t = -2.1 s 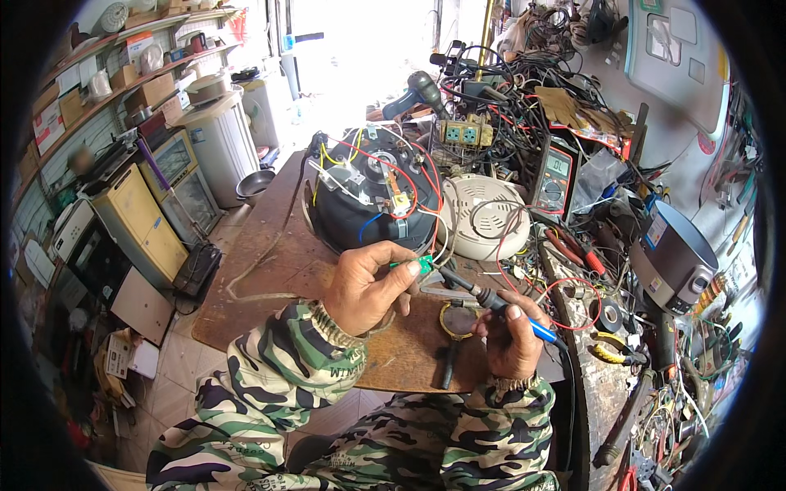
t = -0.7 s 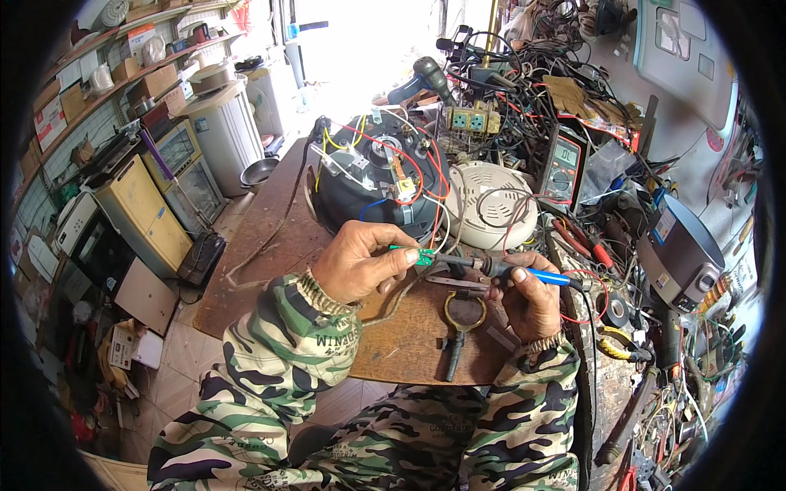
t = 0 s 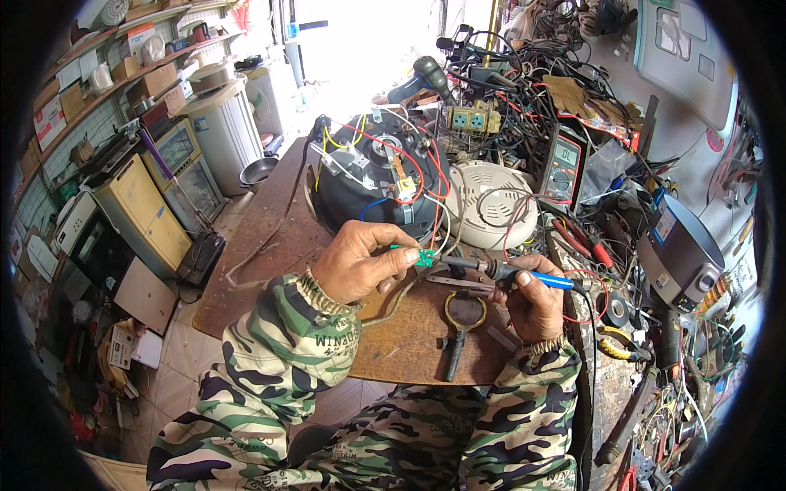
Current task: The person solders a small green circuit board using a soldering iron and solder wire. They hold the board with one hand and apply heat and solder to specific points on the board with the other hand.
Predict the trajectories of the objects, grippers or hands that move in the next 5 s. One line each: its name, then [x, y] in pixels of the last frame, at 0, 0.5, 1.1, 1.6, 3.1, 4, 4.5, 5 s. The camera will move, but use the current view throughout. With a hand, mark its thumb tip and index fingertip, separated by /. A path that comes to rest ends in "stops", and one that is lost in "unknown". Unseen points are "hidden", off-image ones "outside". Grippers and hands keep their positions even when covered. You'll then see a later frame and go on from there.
blue-handled soldering iron: [510, 274] [508, 276] [520, 290] [475, 328] [456, 332] [463, 330] [457, 330] [464, 330]
right hand: [523, 274]/[514, 264] [522, 283]/[510, 265] [527, 306]/[523, 274] [464, 352]/[479, 323] [448, 350]/[466, 327] [459, 348]/[472, 322] [449, 349]/[458, 325] [465, 345]/[475, 320]

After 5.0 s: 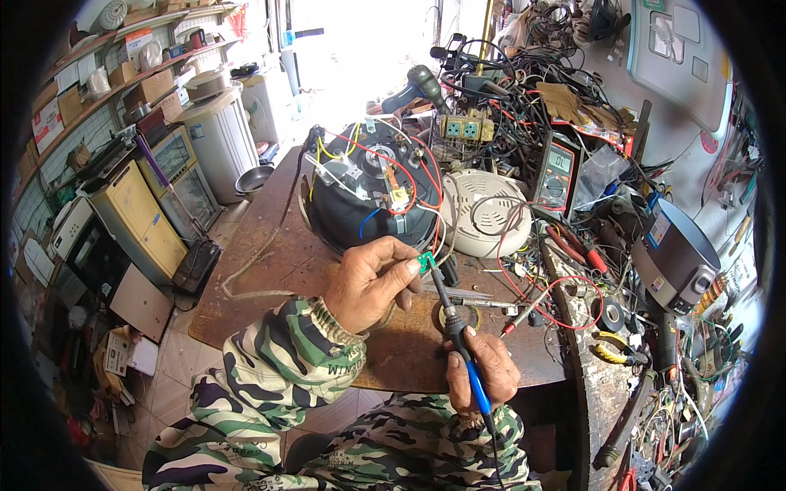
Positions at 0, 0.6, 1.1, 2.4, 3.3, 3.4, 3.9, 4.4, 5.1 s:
right hand: [459, 352]/[469, 328] [454, 354]/[463, 330] [456, 354]/[465, 335] [442, 356]/[451, 335] [448, 354]/[461, 330] stops

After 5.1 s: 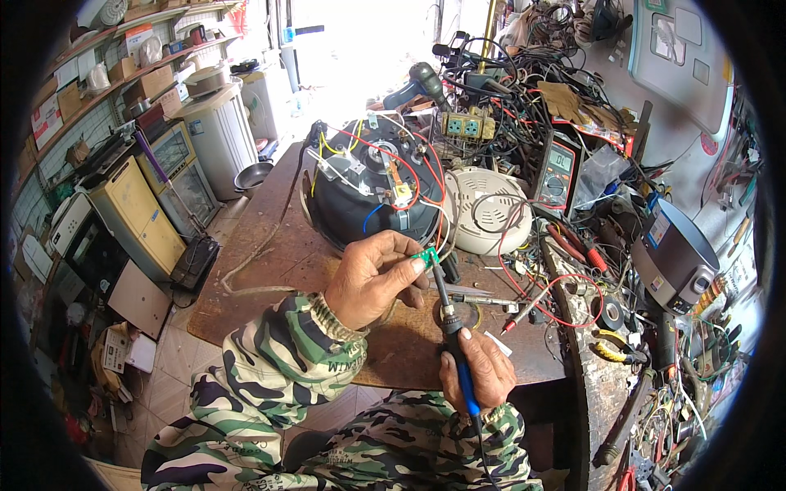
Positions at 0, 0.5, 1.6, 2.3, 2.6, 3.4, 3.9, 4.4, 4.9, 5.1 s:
small green circuit board: [427, 258] [427, 258] [428, 259] [427, 259] [427, 259] [429, 267] [432, 272] [433, 268] [445, 264] [437, 268]
blue-handled soldering iron: [454, 335] [452, 336] [448, 334] [448, 335] [448, 335] [479, 329] [492, 314] [477, 264] [494, 253] [486, 257]
left hand: [420, 262]/[424, 258] [421, 262]/[423, 258] [422, 262]/[422, 259] [421, 262]/[421, 259] [422, 262]/[422, 259] [413, 279]/[417, 267] [423, 285]/[424, 268] [411, 282]/[431, 267] [432, 269]/[447, 251] [433, 272]/[446, 255]
right hand: [445, 354]/[462, 331] [446, 354]/[461, 332] [443, 353]/[455, 332] [445, 355]/[454, 333] [441, 356]/[454, 334] [464, 347]/[490, 326] [481, 331]/[502, 308] [441, 279]/[471, 252] [446, 274]/[490, 242] [442, 281]/[491, 246]

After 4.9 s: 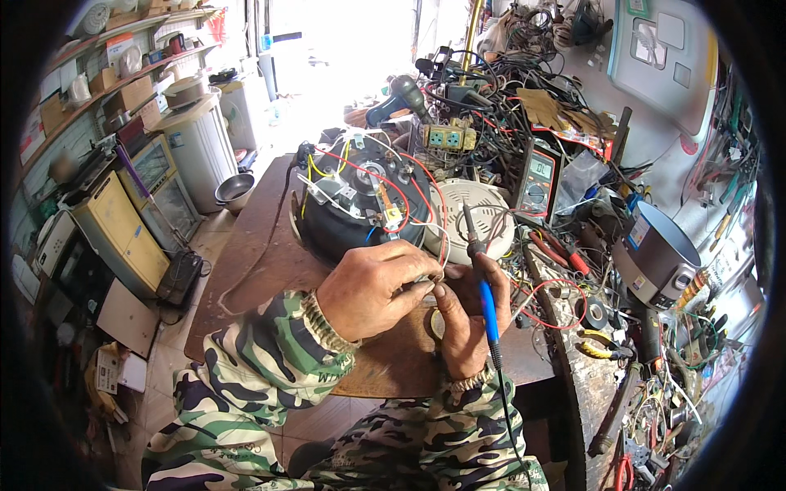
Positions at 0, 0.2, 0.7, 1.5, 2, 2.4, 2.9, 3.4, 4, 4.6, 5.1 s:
small green circuit board: [432, 280] [425, 284] [426, 287] [423, 290] [428, 289] [431, 288] [430, 286] [436, 286] [413, 291] [404, 287] [406, 286]
blue-handled soldering iron: [479, 266] [471, 270] [470, 274] [469, 275] [467, 278] [470, 283] [467, 288] [474, 288] [508, 307] [468, 338] [468, 335]
left hand: [421, 286]/[434, 268] [422, 288]/[433, 272] [422, 289]/[429, 277] [418, 290]/[426, 267] [421, 291]/[431, 252] [427, 290]/[431, 251] [426, 290]/[429, 255] [432, 291]/[430, 255] [411, 282]/[417, 256] [400, 284]/[402, 263] [403, 285]/[404, 272]
right hand: [434, 289]/[474, 255] [431, 295]/[476, 260] [425, 303]/[477, 266] [421, 305]/[475, 264] [429, 301]/[467, 267] [430, 302]/[475, 274] [429, 298]/[468, 277] [433, 297]/[473, 278] [540, 327]/[519, 287] [482, 349]/[472, 325] [473, 346]/[470, 325]

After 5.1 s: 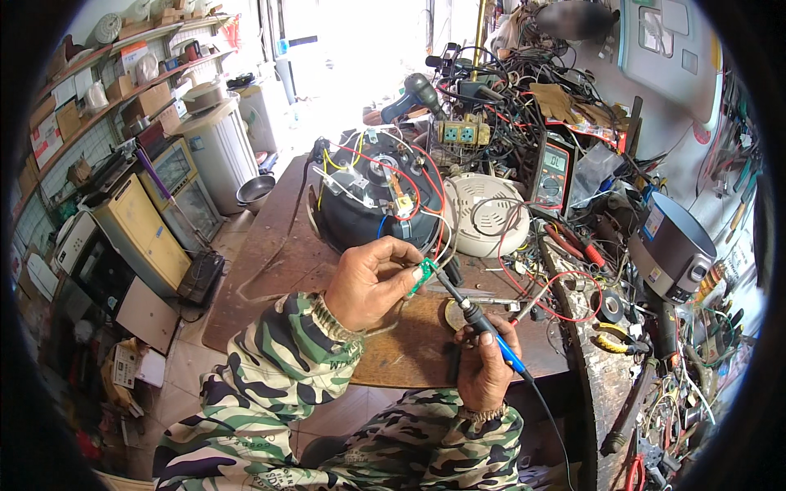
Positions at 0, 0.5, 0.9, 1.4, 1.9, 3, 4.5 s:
small green circuit board: [421, 275] [425, 270] [425, 270] [425, 267] [424, 267] [422, 266] [431, 254]
blue-handled soldering iron: [483, 325] [480, 326] [471, 332] [448, 341] [447, 341] [440, 340] [448, 328]
left hand: [418, 274]/[419, 262] [418, 276]/[419, 263] [419, 274]/[420, 260] [419, 277]/[423, 257] [416, 275]/[422, 257] [415, 276]/[421, 258] [423, 260]/[426, 243]
right hand: [486, 336]/[485, 316] [482, 340]/[485, 320] [467, 351]/[477, 327] [442, 358]/[456, 336] [441, 358]/[455, 336] [434, 356]/[445, 337] [445, 344]/[453, 323]

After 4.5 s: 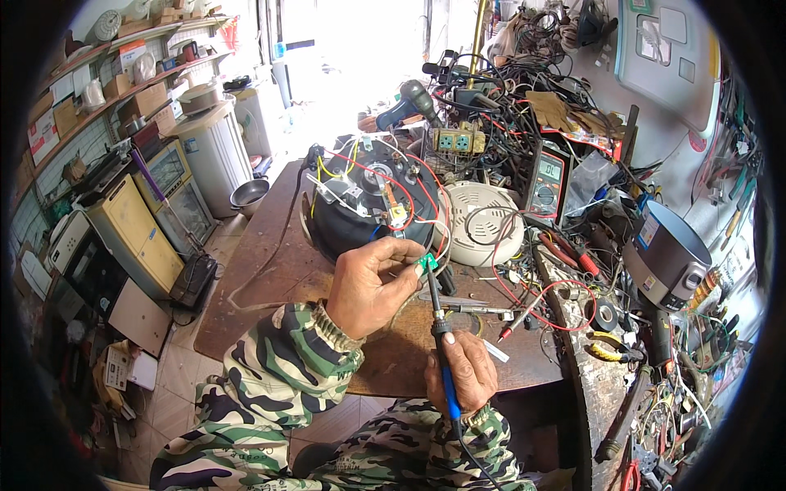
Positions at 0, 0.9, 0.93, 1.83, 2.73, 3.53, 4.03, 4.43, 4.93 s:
blue-handled soldering iron: [442, 338] [467, 330] [464, 332] [439, 340] [445, 341] [432, 341] stops
right hand: [438, 354]/[447, 333] [459, 340]/[470, 322] [456, 344]/[467, 328] [434, 354]/[439, 337] [440, 353]/[446, 338] [428, 354]/[436, 335] [432, 360]/[442, 345] stops

